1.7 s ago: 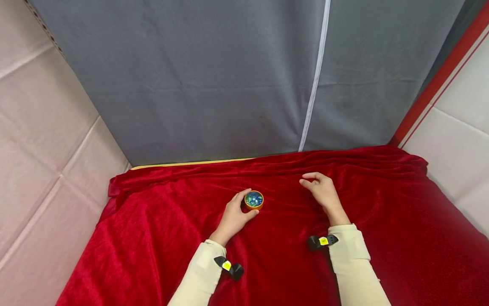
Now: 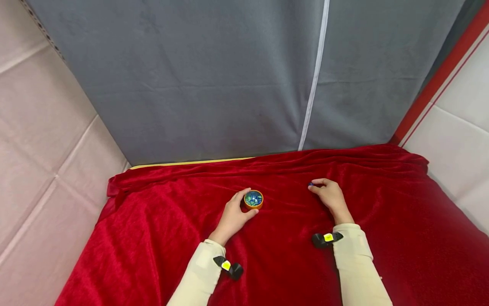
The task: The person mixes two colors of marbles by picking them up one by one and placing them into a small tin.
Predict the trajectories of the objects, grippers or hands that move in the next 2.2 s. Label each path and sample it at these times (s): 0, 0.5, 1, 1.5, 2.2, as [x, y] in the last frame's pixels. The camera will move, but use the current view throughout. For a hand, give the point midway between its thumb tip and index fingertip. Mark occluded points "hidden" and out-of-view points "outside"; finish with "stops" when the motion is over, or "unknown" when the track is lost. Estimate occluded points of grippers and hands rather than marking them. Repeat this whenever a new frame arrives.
blue glass marble: [310, 185] [310, 185] [311, 184] [307, 181] [291, 177]
right hand: [312, 185] [313, 185] [312, 184] [309, 180] [293, 178]

